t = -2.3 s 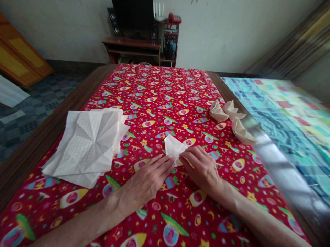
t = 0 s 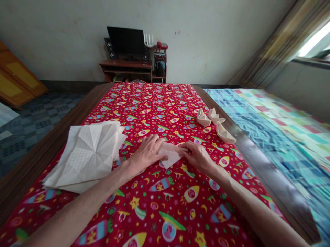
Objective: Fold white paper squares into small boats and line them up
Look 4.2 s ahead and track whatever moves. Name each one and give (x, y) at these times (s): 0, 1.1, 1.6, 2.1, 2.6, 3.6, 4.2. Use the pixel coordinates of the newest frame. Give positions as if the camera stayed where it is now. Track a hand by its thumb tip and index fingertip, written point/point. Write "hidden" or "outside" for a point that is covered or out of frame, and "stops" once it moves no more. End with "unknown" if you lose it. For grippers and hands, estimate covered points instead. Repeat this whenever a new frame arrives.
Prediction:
left hand: (167, 157)/(165, 143) (161, 153)/(162, 141) (164, 152)/(164, 141) (158, 149)/(158, 148) (152, 154)/(157, 153) (168, 168)/(171, 153) (151, 154)/(154, 152)
right hand: (182, 151)/(181, 152) (176, 147)/(177, 145) (176, 146)/(177, 146) (174, 146)/(174, 147) (178, 152)/(175, 152) (174, 172)/(172, 153) (181, 155)/(177, 152)

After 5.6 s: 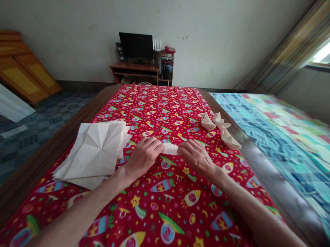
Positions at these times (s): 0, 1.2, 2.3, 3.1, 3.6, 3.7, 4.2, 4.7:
folded white paper: (171, 149) (168, 153) (166, 150) (166, 153) (165, 151) (165, 150) (166, 150) (161, 146)
left hand: (161, 150)/(161, 152) (155, 152)/(152, 155) (173, 174)/(177, 160) (153, 158)/(159, 154) (157, 155)/(162, 151) (156, 155)/(162, 150) (158, 153)/(164, 147) (165, 149)/(166, 137)
right hand: (180, 153)/(178, 154) (181, 156)/(185, 162) (177, 174)/(169, 159) (174, 163)/(172, 160) (172, 160)/(168, 159) (172, 160)/(168, 160) (172, 158)/(168, 155) (169, 153)/(167, 152)

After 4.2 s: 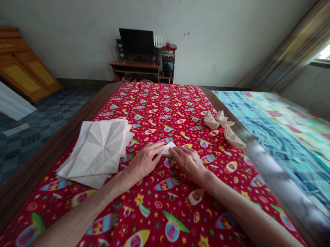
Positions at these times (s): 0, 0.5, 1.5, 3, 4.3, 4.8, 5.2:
folded white paper: (170, 149) (164, 144) (173, 156) stops
left hand: (161, 152)/(167, 145) (169, 148)/(170, 136) (167, 155)/(172, 151) (169, 163)/(174, 159) (165, 160)/(168, 160) (165, 157)/(165, 159) (165, 157)/(165, 158)
right hand: (175, 157)/(172, 154) (173, 152)/(170, 150) (181, 154)/(179, 156) (181, 160)/(175, 155) (183, 160)/(178, 161) (183, 159)/(179, 160) (182, 156)/(182, 158)

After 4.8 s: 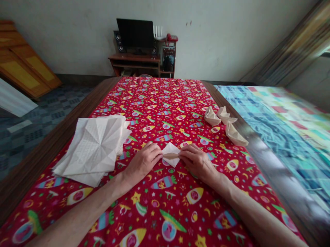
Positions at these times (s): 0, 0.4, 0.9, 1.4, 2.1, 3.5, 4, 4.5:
folded white paper: (171, 154) (171, 154) (171, 155) (171, 154) (173, 154) (171, 154) (170, 144) (170, 152)
left hand: (163, 155)/(163, 156) (163, 155)/(163, 156) (161, 151)/(160, 155) (164, 150)/(160, 152) (169, 168)/(175, 153) (164, 151)/(160, 151) (168, 140)/(170, 144) (164, 148)/(166, 134)
right hand: (182, 157)/(178, 158) (181, 153)/(180, 156) (181, 153)/(182, 157) (180, 151)/(182, 155) (180, 151)/(182, 154) (182, 163)/(176, 158) (173, 147)/(172, 150) (178, 144)/(178, 140)

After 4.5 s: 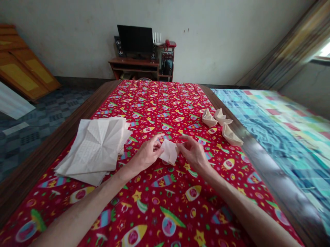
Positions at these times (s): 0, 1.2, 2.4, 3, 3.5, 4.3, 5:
left hand: (164, 148)/(165, 135) (161, 163)/(165, 156) (157, 152)/(157, 156) (158, 151)/(158, 152) (167, 167)/(172, 152) (155, 164)/(162, 153) (161, 155)/(164, 146)
right hand: (177, 145)/(177, 141) (176, 161)/(170, 157) (174, 150)/(177, 153) (173, 149)/(177, 152) (173, 150)/(173, 149) (182, 164)/(171, 155) (169, 152)/(169, 150)

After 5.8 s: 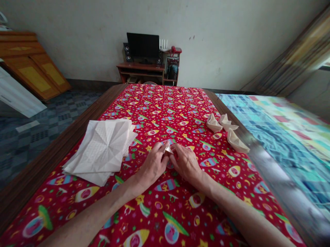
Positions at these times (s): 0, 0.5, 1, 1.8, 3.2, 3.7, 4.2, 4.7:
folded white paper: (168, 149) (170, 150) (169, 155) (170, 159) stops
left hand: (166, 153)/(172, 141) (165, 154)/(173, 144) (162, 155)/(169, 145) (164, 160)/(170, 153) (164, 157)/(163, 161) (166, 156)/(163, 160) (166, 157)/(161, 160) (164, 157)/(160, 157)
right hand: (171, 154)/(171, 152) (170, 152)/(171, 154) (175, 154)/(173, 155) (177, 161)/(173, 155) (176, 157)/(177, 160) (174, 157)/(177, 159) (171, 156)/(177, 159) (175, 157)/(178, 159)

